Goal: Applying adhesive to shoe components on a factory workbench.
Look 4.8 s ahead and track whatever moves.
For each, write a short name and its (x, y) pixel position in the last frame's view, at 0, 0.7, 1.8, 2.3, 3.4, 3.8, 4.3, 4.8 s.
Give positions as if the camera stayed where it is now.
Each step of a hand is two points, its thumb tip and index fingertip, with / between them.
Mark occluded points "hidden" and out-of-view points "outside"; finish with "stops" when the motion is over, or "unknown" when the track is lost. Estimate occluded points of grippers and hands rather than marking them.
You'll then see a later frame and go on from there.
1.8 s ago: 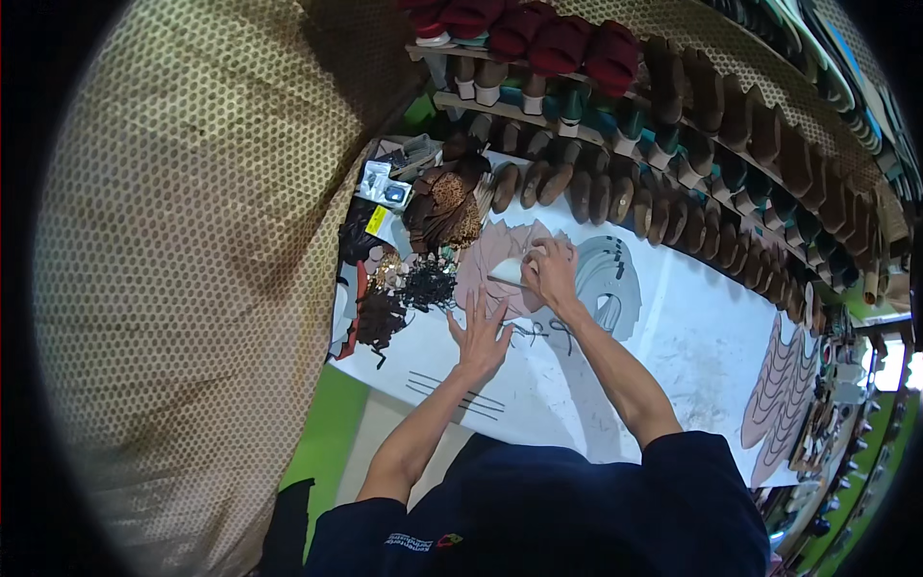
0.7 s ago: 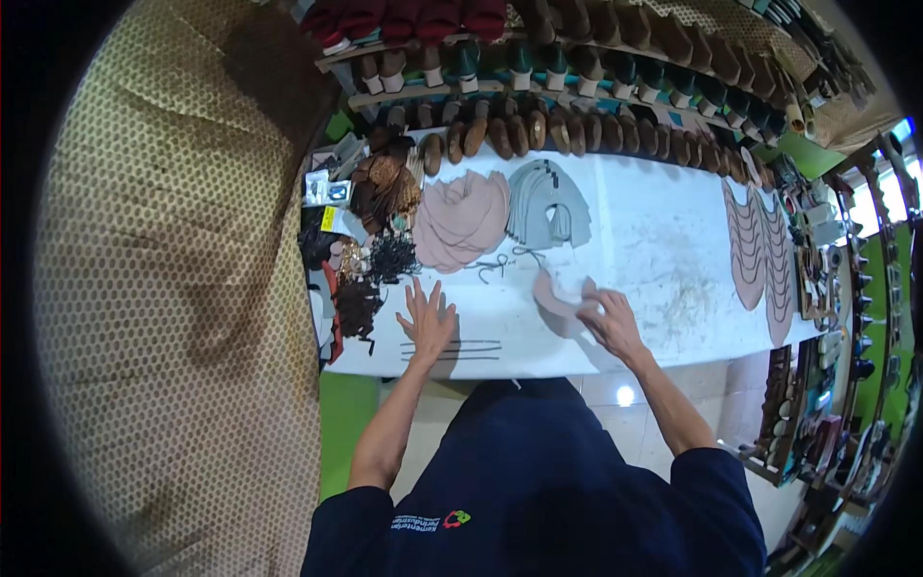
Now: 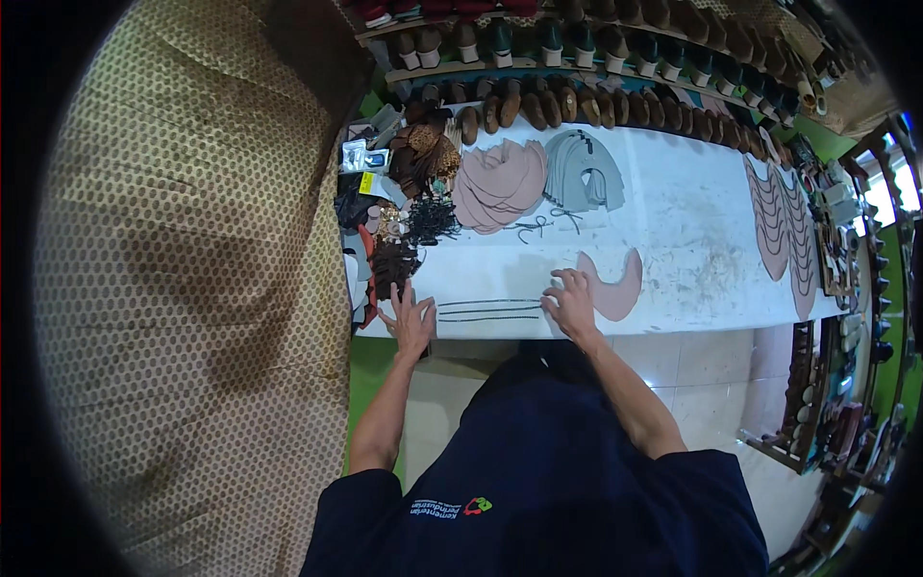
thin black trim strip: (489, 300) (482, 301) (623, 301) (634, 306) (630, 295) (631, 296) (605, 269) (606, 268)
left hand: (433, 308)/(431, 303) (440, 307)/(437, 305) (576, 279)/(577, 279) (561, 275)/(570, 262) (563, 277)/(573, 265) (565, 276)/(578, 259) stops
right hand: (546, 300)/(547, 294) (531, 298)/(527, 283) (662, 325)/(663, 324) (583, 286)/(585, 281) (587, 262)/(587, 260) (586, 261)/(588, 261) (601, 280)/(605, 278) (601, 278)/(603, 280)

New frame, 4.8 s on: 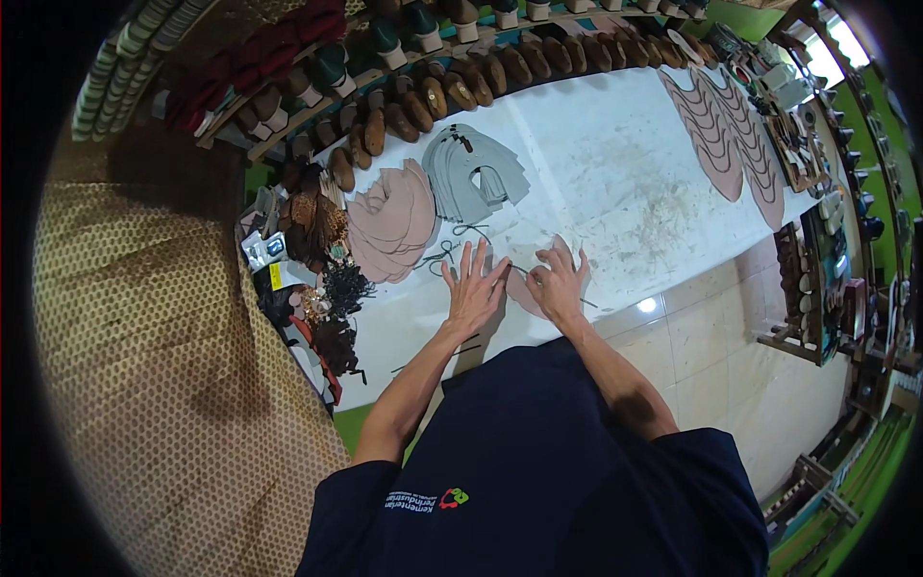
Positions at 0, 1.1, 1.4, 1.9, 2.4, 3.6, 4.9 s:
left hand: (500, 283)/(506, 260) (503, 289)/(517, 270) (507, 289)/(521, 270) (511, 296)/(521, 276) (510, 295)/(522, 274) (519, 303)/(529, 280) (525, 304)/(532, 283)
right hand: (532, 276)/(534, 277) (528, 282)/(531, 282) (527, 283)/(530, 282) (540, 295)/(543, 284) (543, 298)/(548, 296) (547, 287)/(552, 286) (546, 284)/(551, 280)

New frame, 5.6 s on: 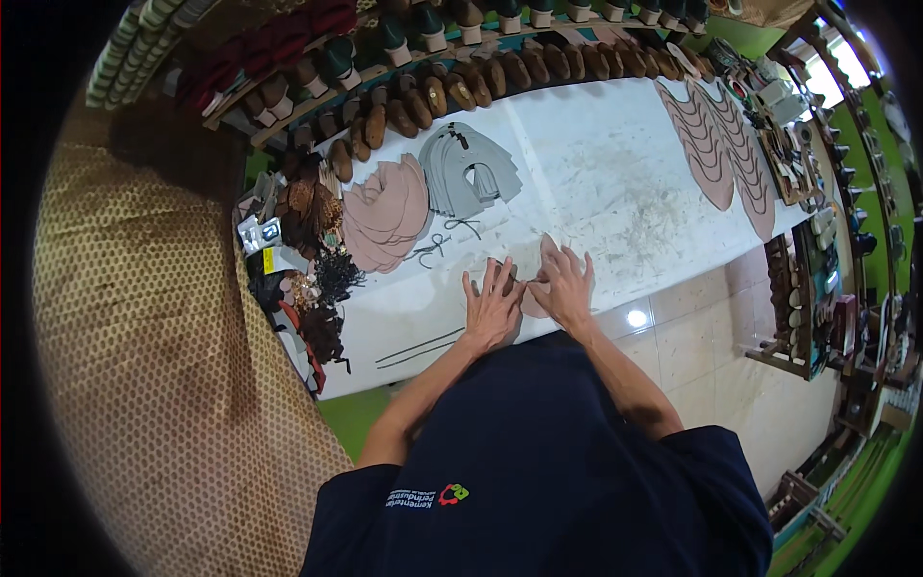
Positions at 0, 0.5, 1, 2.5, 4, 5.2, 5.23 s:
left hand: (517, 301)/(525, 281) (521, 303)/(524, 280) (522, 301)/(525, 278) (526, 304)/(527, 277) (540, 296)/(532, 275) stops
right hand: (533, 286)/(542, 272) (559, 275)/(568, 258) (553, 284)/(557, 281) (547, 269)/(549, 265) (554, 272)/(559, 264) (549, 256)/(547, 253) (549, 256)/(547, 253)

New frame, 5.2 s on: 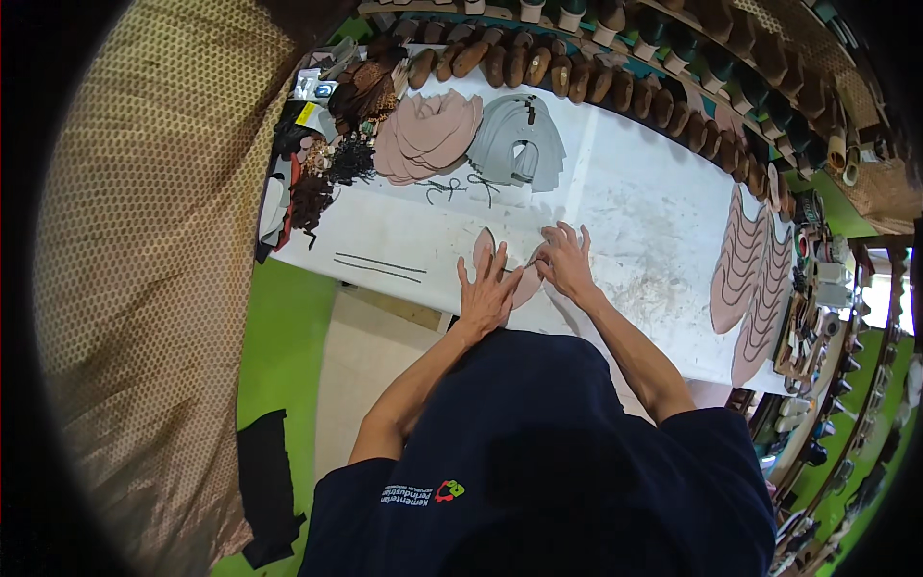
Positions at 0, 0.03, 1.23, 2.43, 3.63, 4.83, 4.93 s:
thin black trim strip: (519, 268) (519, 269) (520, 266) (532, 254) stops
left hand: (510, 291)/(521, 270) (510, 292)/(522, 270) (512, 293)/(529, 264) (527, 273)/(530, 261) (527, 273)/(535, 260) (527, 270)/(537, 251) (527, 271)/(538, 250)
right hand: (541, 263)/(542, 259) (541, 263)/(541, 259) (536, 259)/(539, 256) (540, 255)/(544, 251) (549, 250)/(548, 246) stops

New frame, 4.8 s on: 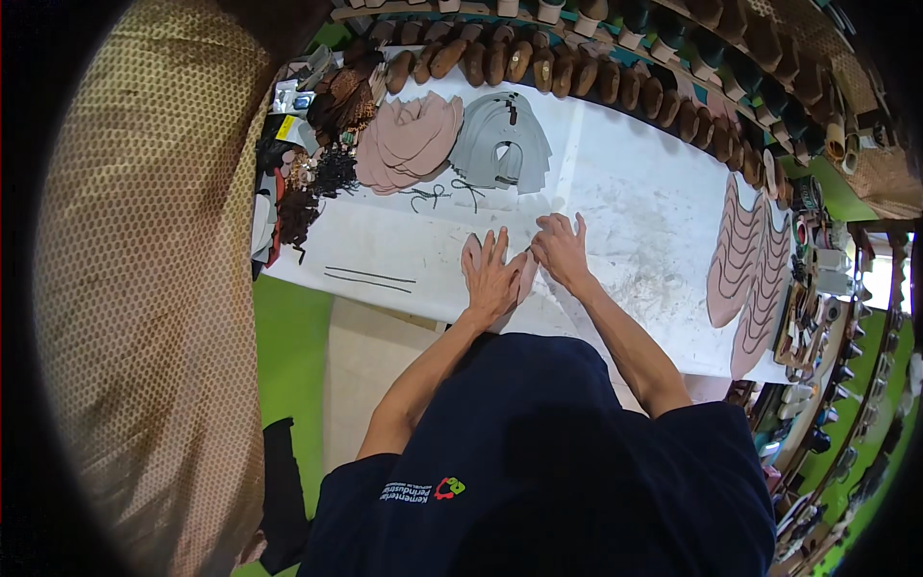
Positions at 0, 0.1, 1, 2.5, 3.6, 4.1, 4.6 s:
pink U-shaped shoe upper: (521, 284) (521, 284) (522, 282) (500, 293) (485, 283) stops
thin black trim strip: (524, 252) (524, 252) (527, 247) (500, 276) (484, 254) (480, 236) (483, 241)
left hand: (518, 273)/(527, 253) (518, 273)/(527, 252) (520, 275)/(527, 251) (482, 284)/(485, 265) (465, 255)/(475, 229) (466, 259)/(473, 235) (467, 262)/(475, 238)
right hand: (536, 246)/(537, 243) (536, 247)/(537, 243) (538, 243)/(541, 240) (525, 286)/(513, 269) (486, 275)/(485, 261) (484, 239)/(484, 236) (483, 243)/(486, 239)

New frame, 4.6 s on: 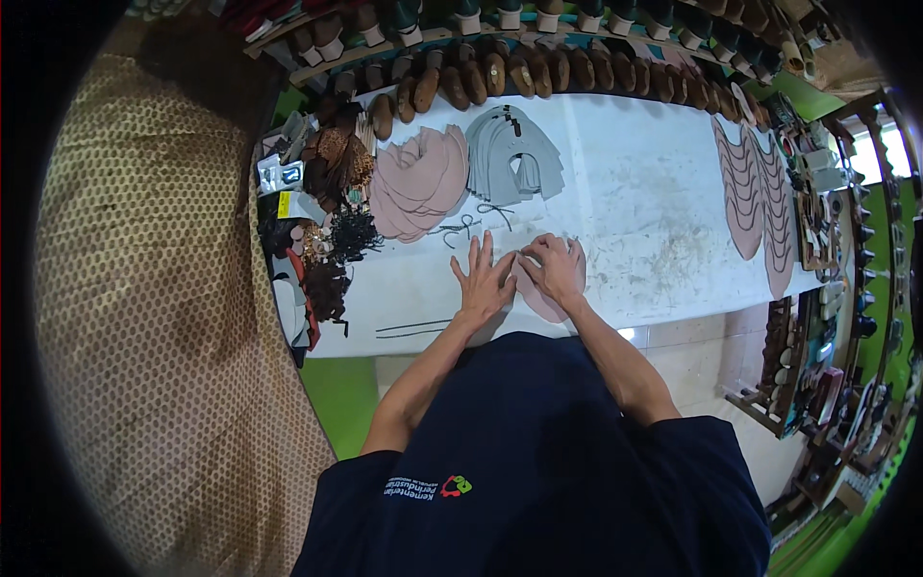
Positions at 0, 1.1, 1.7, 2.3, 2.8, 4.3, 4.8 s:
thin black trim strip: (522, 255) (522, 254) (521, 253) (521, 251) (547, 281) stops
right hand: (525, 258)/(526, 253) (525, 254)/(526, 252) (523, 253)/(526, 253) (524, 249)/(528, 249) (582, 264)/(588, 244) (568, 284)/(564, 269) (544, 297)/(542, 283)

